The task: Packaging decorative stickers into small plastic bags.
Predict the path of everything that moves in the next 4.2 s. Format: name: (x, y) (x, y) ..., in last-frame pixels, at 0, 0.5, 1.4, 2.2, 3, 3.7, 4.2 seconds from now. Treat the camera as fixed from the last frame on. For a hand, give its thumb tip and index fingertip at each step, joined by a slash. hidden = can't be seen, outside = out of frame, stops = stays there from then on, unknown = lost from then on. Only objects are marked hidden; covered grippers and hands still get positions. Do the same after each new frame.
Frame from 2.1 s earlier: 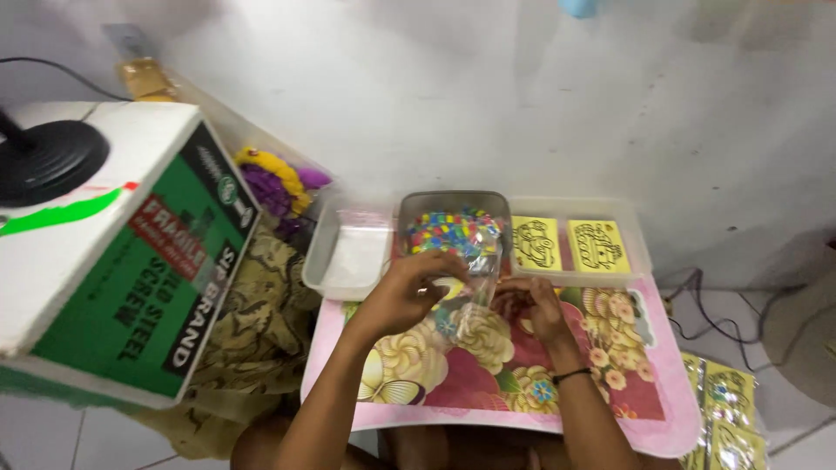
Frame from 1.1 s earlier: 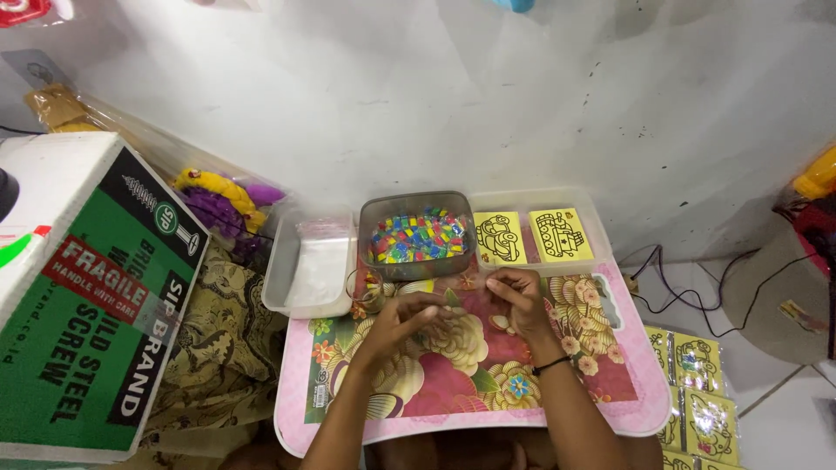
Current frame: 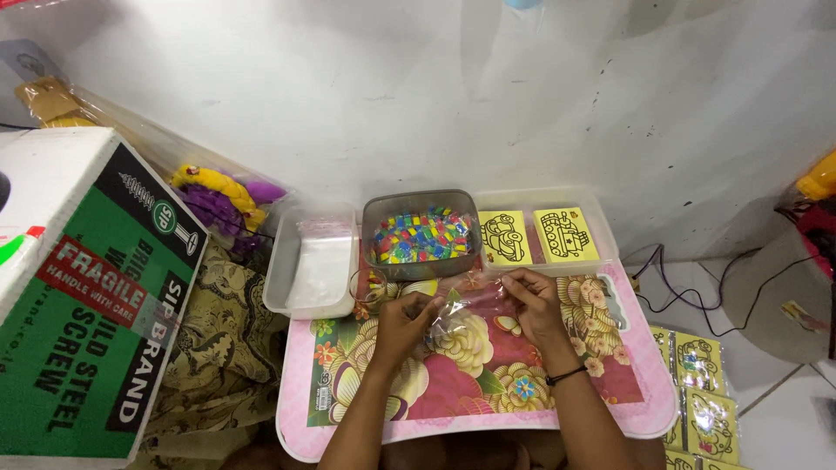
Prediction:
yellow car picture sticker card: (504, 236) (504, 236) (504, 236) (504, 236) (504, 236) (509, 224) (538, 269)
right hand: (507, 282)/(503, 282) (505, 281)/(489, 283) (508, 274)/(486, 267) (540, 263)/(533, 265) (511, 250)/(533, 242) (528, 229)/(533, 229) (550, 275)/(572, 236)

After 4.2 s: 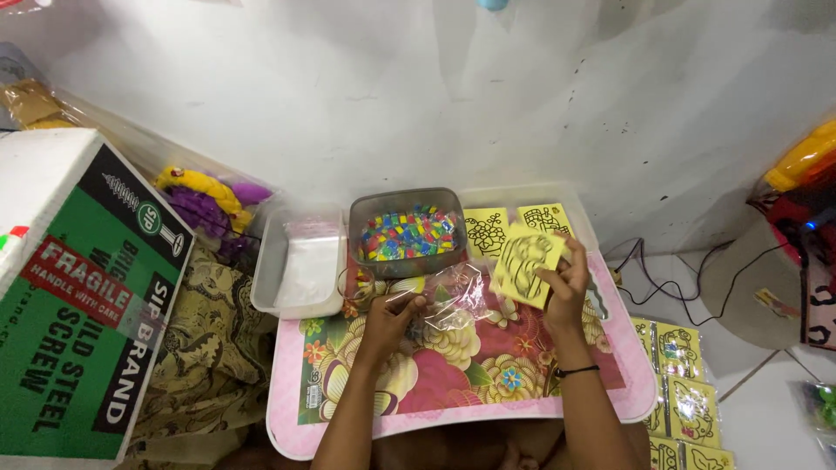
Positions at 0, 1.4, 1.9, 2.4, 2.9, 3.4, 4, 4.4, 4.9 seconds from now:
clear plastic bag: (456, 296) (455, 318) (457, 317) (457, 314) (456, 309) (453, 300) (466, 299) stops
yellow car picture sticker card: (526, 265) (523, 279) (516, 275) (494, 280) (499, 293) (489, 294) (464, 297) (458, 296) (448, 300)
left hand: (422, 298)/(429, 301) (433, 310)/(437, 304) (435, 311)/(437, 306) (433, 308)/(436, 305) (433, 308)/(435, 306) (418, 292)/(431, 305) (434, 308)/(432, 303) stops
right hand: (538, 271)/(559, 233) (545, 273)/(558, 259) (539, 276)/(555, 264) (514, 289)/(521, 256) (496, 294)/(512, 272) (502, 293)/(500, 284) (502, 295)/(499, 281) (503, 296)/(497, 285) (500, 301)/(492, 290)

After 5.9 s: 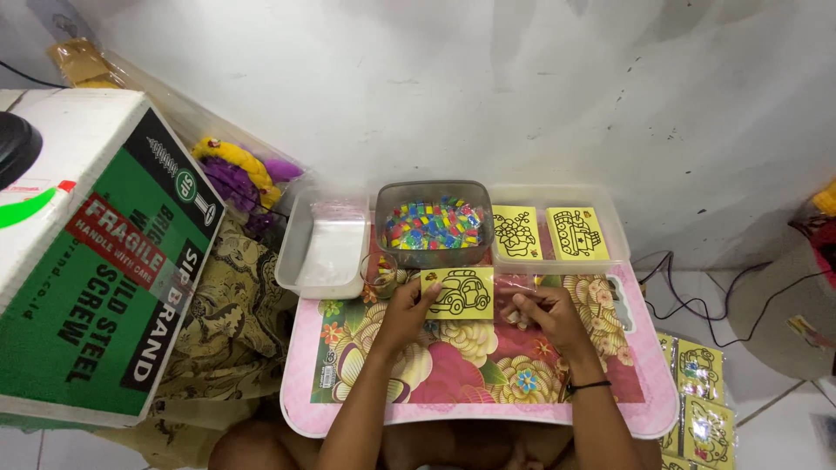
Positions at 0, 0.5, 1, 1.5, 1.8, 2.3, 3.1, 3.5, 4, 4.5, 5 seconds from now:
small packet of multicolored pieces: hidden hidden hidden hidden hidden hidden hidden hidden (449, 226) (497, 236) (544, 263)
right hand: (517, 299)/(504, 295) (513, 304)/(503, 292) (555, 277)/(543, 266) (451, 229)/(456, 232) (420, 228)/(458, 256) (418, 235)/(445, 248) (415, 236)/(432, 242) (414, 247)/(430, 245) (432, 231)/(436, 234) (507, 217)/(504, 205) (546, 265)/(544, 245)

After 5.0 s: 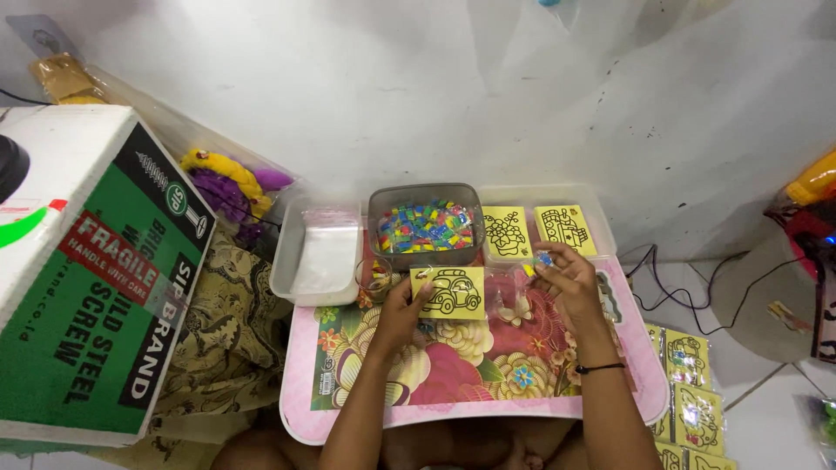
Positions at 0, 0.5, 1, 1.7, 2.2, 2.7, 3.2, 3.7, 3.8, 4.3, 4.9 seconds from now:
clear plastic bag: (470, 295) (469, 292) (472, 295) (473, 296) (478, 303) (480, 305) (484, 311) (494, 321) stops
yellow car picture sticker card: (448, 292) (448, 290) (453, 295) (452, 296) (458, 303) (461, 305) (464, 310) (474, 322) stops
small packet of multicolored pieces: (538, 264) (506, 297) (505, 290) (501, 292) (482, 306) (481, 309) (478, 303) stops
left hand: (430, 282)/(440, 281) (431, 283)/(440, 282) (436, 286)/(443, 283) (436, 287)/(443, 285) (442, 294)/(447, 292) (444, 294)/(448, 295) (448, 299)/(451, 302) (460, 322)/(457, 315) stops
right hand: (540, 266)/(538, 246) (518, 288)/(517, 283) (522, 290)/(523, 278) (517, 293)/(517, 278) (507, 301)/(514, 281) (508, 298)/(506, 288) (497, 305)/(501, 295) (495, 307)/(507, 314) (493, 308)/(506, 314) (494, 313)/(495, 303) (490, 313)/(489, 304)

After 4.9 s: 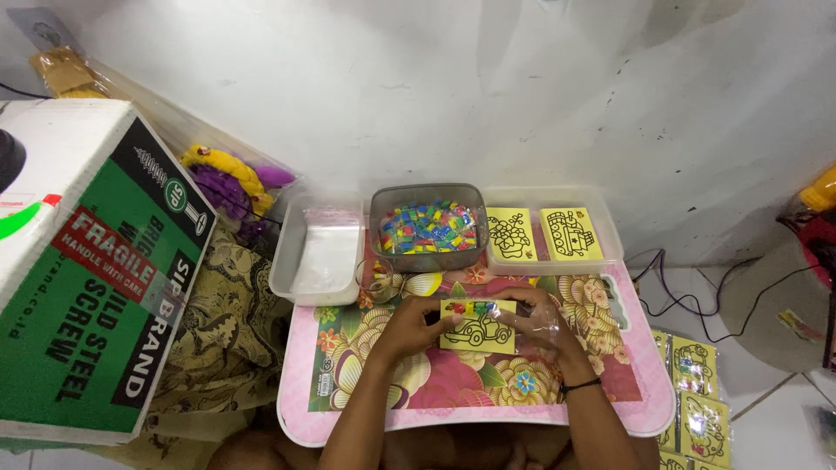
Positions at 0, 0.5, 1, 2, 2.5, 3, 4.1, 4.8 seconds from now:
clear plastic bag: (496, 326) (497, 325) (497, 327) (485, 301) (474, 304) (486, 303) (488, 306) (470, 315)
yellow car picture sticker card: (477, 326) (480, 324) (480, 326) (464, 300) (460, 302) (462, 306) (465, 309) (463, 313)
small packet of multicolored pieces: (474, 308) (472, 307) (470, 310) (452, 285) (441, 287) hidden hidden hidden
left hand: (461, 320)/(456, 315) (461, 319)/(461, 313) (461, 319)/(455, 318) (442, 294)/(441, 303) (443, 294)/(442, 306) (438, 303)/(436, 283) (442, 307)/(442, 290) (438, 304)/(440, 283)
right hand: (492, 315)/(492, 307) (486, 315)/(495, 311) (486, 317)/(488, 314) (565, 270)/(551, 286) (431, 272)/(426, 255) (400, 289)/(376, 271) (385, 288)/(377, 281) (383, 278)/(382, 271)

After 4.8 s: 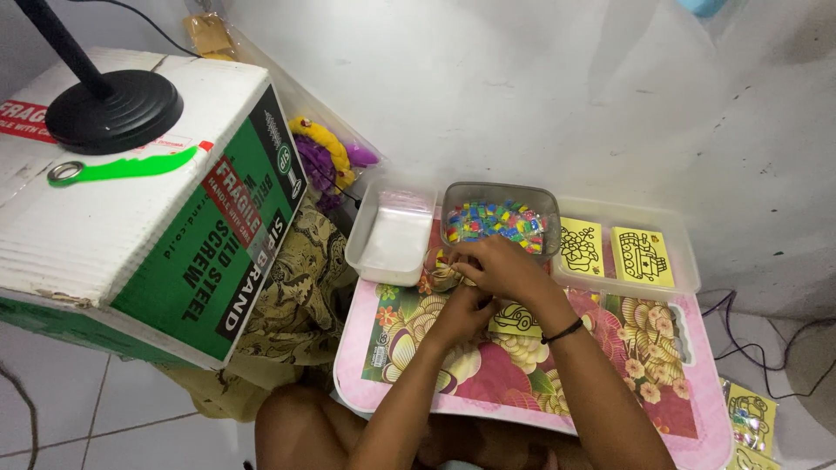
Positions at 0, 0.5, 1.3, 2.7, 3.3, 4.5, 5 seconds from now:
clear plastic bag: (529, 320) (531, 319) (532, 320) (550, 317) stops
left hand: (498, 305)/(502, 285) (502, 305)/(506, 291) (502, 303)/(505, 294) (511, 304)/(504, 315) stops
right hand: (456, 268)/(454, 261) (456, 268)/(459, 262) (461, 265)/(457, 259) (641, 304)/(649, 308) (626, 315)/(631, 313) (636, 312)/(643, 311) (630, 315)/(639, 314)

